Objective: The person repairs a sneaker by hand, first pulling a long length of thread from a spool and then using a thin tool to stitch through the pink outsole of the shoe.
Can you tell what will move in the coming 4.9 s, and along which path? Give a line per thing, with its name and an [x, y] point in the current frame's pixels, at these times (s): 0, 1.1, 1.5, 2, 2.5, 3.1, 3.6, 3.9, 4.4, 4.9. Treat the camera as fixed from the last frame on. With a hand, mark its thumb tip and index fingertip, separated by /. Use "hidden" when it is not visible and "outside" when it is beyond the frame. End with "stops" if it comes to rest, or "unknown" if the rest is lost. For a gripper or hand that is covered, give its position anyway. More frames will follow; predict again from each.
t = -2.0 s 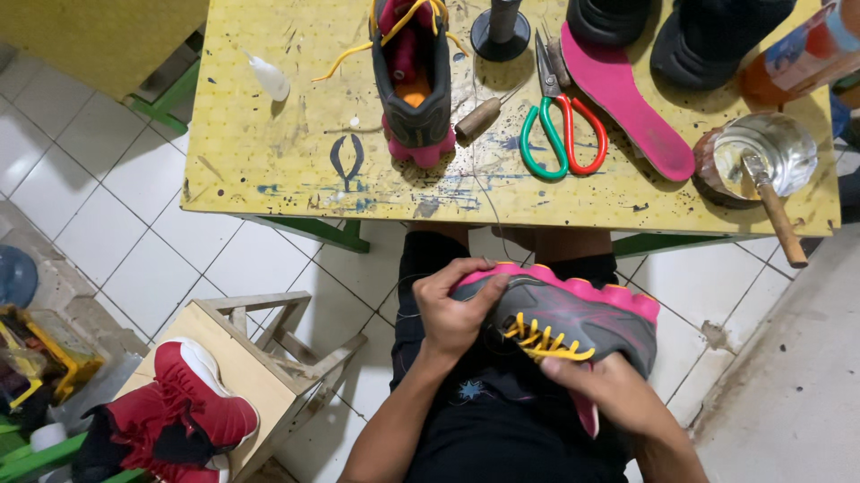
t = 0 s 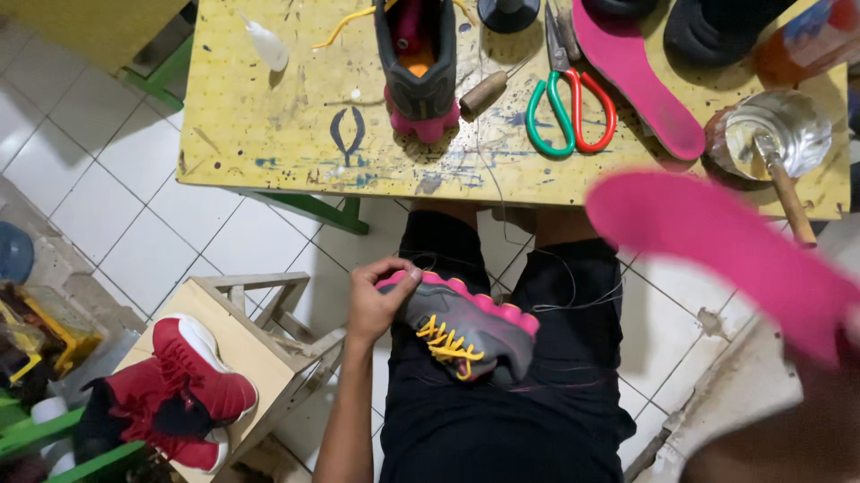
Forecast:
gray sneaker with pink sole and yellow laces: [470, 329] [448, 277] [448, 277] [448, 277] [448, 277] [448, 277] [448, 277] [448, 277] [452, 290] [450, 318]
wooden-handled stitching awl: [485, 91] [523, 181] [543, 226] [495, 270] [565, 235] [635, 200] [520, 252] [521, 261] [524, 317] [490, 257]
long gray thread: [544, 262] [544, 262] [544, 262] [452, 276] [448, 253] [407, 255] [246, 352] [499, 210] [423, 304] [423, 304]
left hand: [419, 271]/[416, 272] [355, 303]/[360, 302] [312, 321]/[313, 319] [401, 278]/[401, 273] [257, 294]/[256, 300] [88, 349]/[95, 348] outside [364, 388]/[360, 378] [482, 348]/[477, 344] [476, 388]/[466, 382]

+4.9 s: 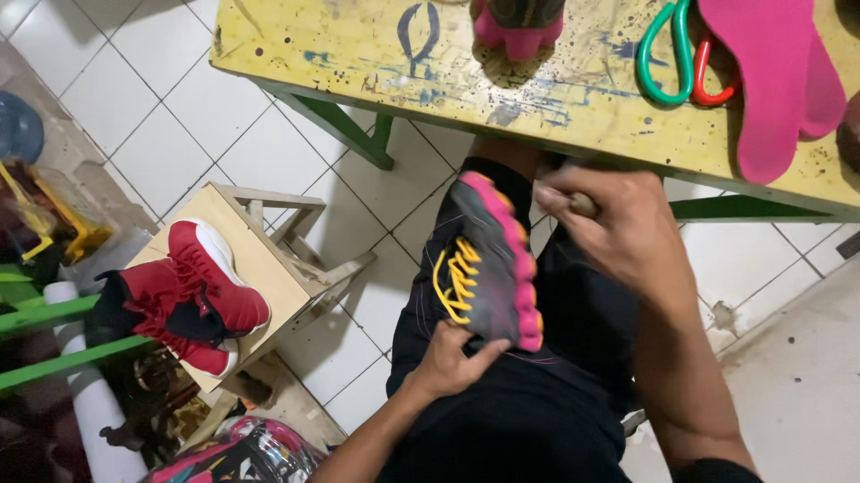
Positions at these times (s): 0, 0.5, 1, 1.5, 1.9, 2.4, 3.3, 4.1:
gray sneaker with pink sole and yellow laces: [490, 266] [529, 276] [562, 235] [556, 242] [565, 229] [562, 236] [571, 228] [578, 226]
wooden-handled stitching awl: [578, 204] [559, 204] [586, 297] [599, 303] [612, 284] [628, 270] [628, 259] hidden
left hand: [510, 342]/[500, 334] [525, 336]/[508, 337] [572, 284]/[560, 257] [558, 290]/[555, 248] [576, 262]/[572, 236] [566, 270]/[563, 245] [576, 254]/[573, 241] [584, 250]/[585, 233]
right hand: [538, 196]/[529, 199] [509, 218]/[542, 140] [560, 291]/[582, 252] [571, 299]/[587, 253] [591, 269]/[598, 224] [603, 256]/[597, 240] [609, 248]/[601, 238] [611, 250]/[599, 241]

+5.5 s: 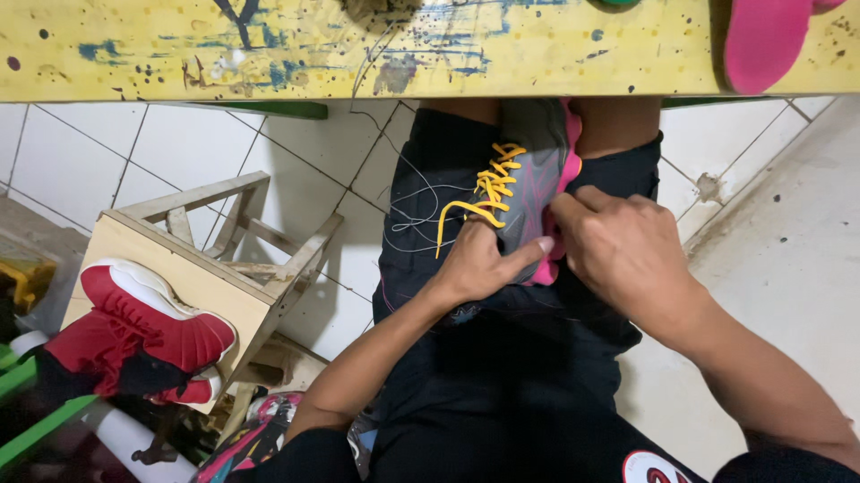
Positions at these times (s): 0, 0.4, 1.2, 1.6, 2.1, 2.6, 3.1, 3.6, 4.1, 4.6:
wooden-handled stitching awl: hidden hidden hidden hidden hidden hidden hidden hidden [568, 313] [636, 299]
long gray thread: [414, 215] [411, 216] [410, 211] [412, 210] [611, 210] [600, 204] stops
thin pink thread: hidden hidden hidden hidden [493, 320] [493, 320] [493, 320] [494, 328] [510, 303] [588, 292]
left hand: [542, 244]/[536, 211] [489, 240]/[489, 239] [491, 240]/[504, 229] [492, 235]/[489, 248] [450, 230]/[460, 231] [371, 265]/[377, 264] [366, 274]/[361, 263] [383, 296]/[320, 256] [522, 324]/[472, 253] [601, 281]/[606, 278]
right hand: [571, 226]/[572, 232] [576, 217]/[568, 225] [566, 225]/[573, 220] [567, 223]/[590, 225] [682, 210]/[699, 199] [521, 326]/[528, 289] [573, 308]/[567, 277] [518, 315]/[506, 295] [510, 310]/[503, 297] [581, 292]/[578, 286]

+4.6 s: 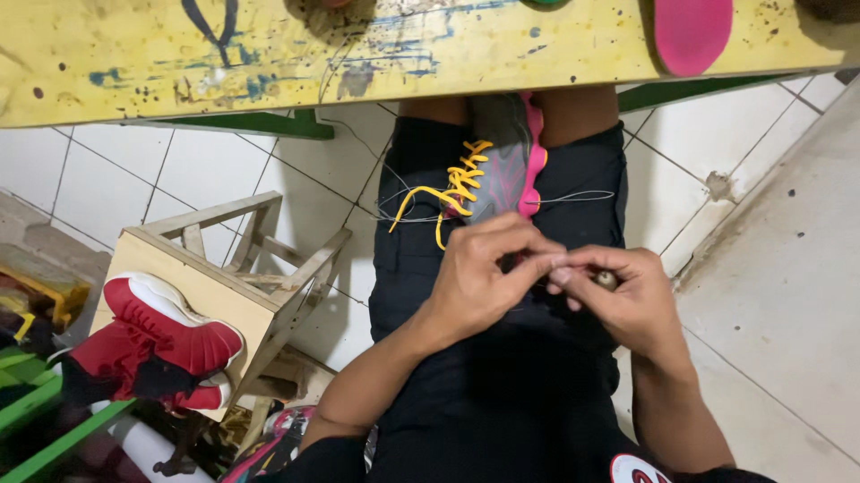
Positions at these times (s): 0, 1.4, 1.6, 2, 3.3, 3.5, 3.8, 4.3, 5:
gray sneaker with pink sole and yellow laces: [500, 168] [500, 168] [500, 168] [500, 168] [500, 168] [500, 168] [500, 168] [500, 168] [497, 189]
wooden-handled stitching awl: [605, 279] [656, 250] [659, 252] [666, 260] [648, 259] [644, 259] [639, 237] [577, 233] [564, 221]
long gray thread: [580, 196] [586, 197] [584, 197] [598, 180] [601, 178] [600, 177] [603, 189] [571, 171] [572, 169]
thin pink thread: [558, 275] [585, 268] [584, 268] [582, 274] [610, 202] [598, 210] [589, 191] [542, 195] [519, 297]
left hand: [559, 258]/[563, 254] [552, 203]/[566, 187] [553, 200]/[547, 199] [586, 187]/[579, 194] [590, 193]/[579, 197] [589, 191]/[578, 197] [587, 200]/[579, 201] [446, 251]/[457, 235] [443, 246]/[447, 238]
right hand: [553, 276]/[549, 270] [615, 231]/[607, 233] [621, 227]/[612, 238] [623, 234]/[619, 240] [615, 219]/[611, 221] [611, 219]/[606, 220] [605, 202]/[603, 204] [538, 210]/[536, 209] [520, 207]/[538, 206]

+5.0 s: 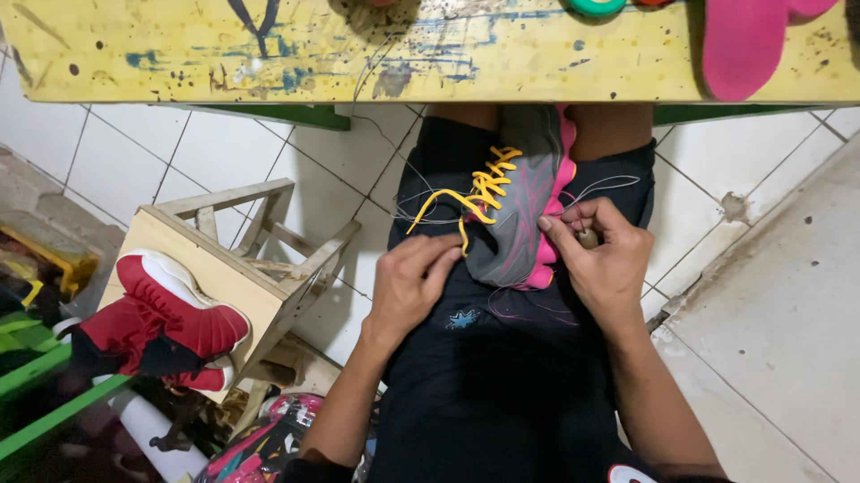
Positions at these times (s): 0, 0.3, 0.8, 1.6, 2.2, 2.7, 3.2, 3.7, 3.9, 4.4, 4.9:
wooden-handled stitching awl: [587, 236] [585, 237] [586, 236] [605, 247] [603, 255] [610, 262] [588, 291] [598, 259] [603, 247] [607, 237] [598, 232]
long gray thread: [602, 185] [599, 188] [446, 251] [435, 241] [435, 223] [438, 231] [456, 298] [425, 220] [426, 225] [421, 219] [421, 219]
left hand: [463, 252]/[468, 244] [485, 236]/[468, 245] [427, 257]/[416, 284] [406, 268]/[413, 252] [466, 252]/[465, 258] [430, 275]/[437, 279] [394, 298]/[395, 301] [467, 267]/[464, 273] [488, 248]/[492, 251] [519, 241]/[520, 207] [538, 231]/[532, 193]
right hand: [543, 218]/[562, 219] [540, 220]/[560, 219] [544, 219]/[561, 221] [574, 227]/[574, 232] [564, 236]/[570, 232] [574, 247]/[574, 250] [548, 291]/[541, 302] [566, 235]/[554, 224] [572, 234]/[569, 219] [571, 226]/[559, 219] [570, 223]/[558, 220]

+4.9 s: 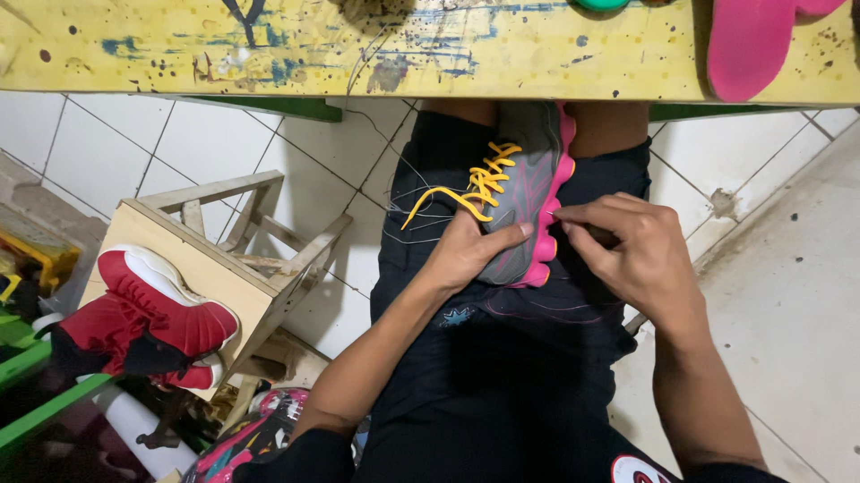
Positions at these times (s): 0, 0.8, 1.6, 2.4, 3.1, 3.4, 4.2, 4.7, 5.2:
gray sneaker with pink sole and yellow laces: [521, 196] [521, 199] [523, 199] [521, 200] [534, 182] stops
wooden-handled stitching awl: [595, 233] hidden hidden hidden [680, 265] [664, 272] [679, 322] [708, 267] [643, 268]
thin pink thread: [540, 311] [540, 311] [540, 311] [540, 311] [540, 311] [540, 311] [621, 305] [625, 314] [594, 267]
left hand: [534, 231]/[528, 192] [501, 234]/[507, 234] [512, 220]/[496, 254] [474, 244]/[459, 253] [541, 256]/[556, 234] [597, 264]/[611, 247] [599, 235]/[600, 227] [600, 241]/[602, 233] [578, 261]/[578, 251]
right hand: [566, 224]/[554, 221] [559, 229]/[561, 231] [557, 219]/[589, 234] [616, 239]/[604, 242] [748, 225]/[628, 179] [745, 238]/[627, 168] [682, 267]/[667, 195] [829, 214]/[714, 214] [580, 257]/[579, 244]

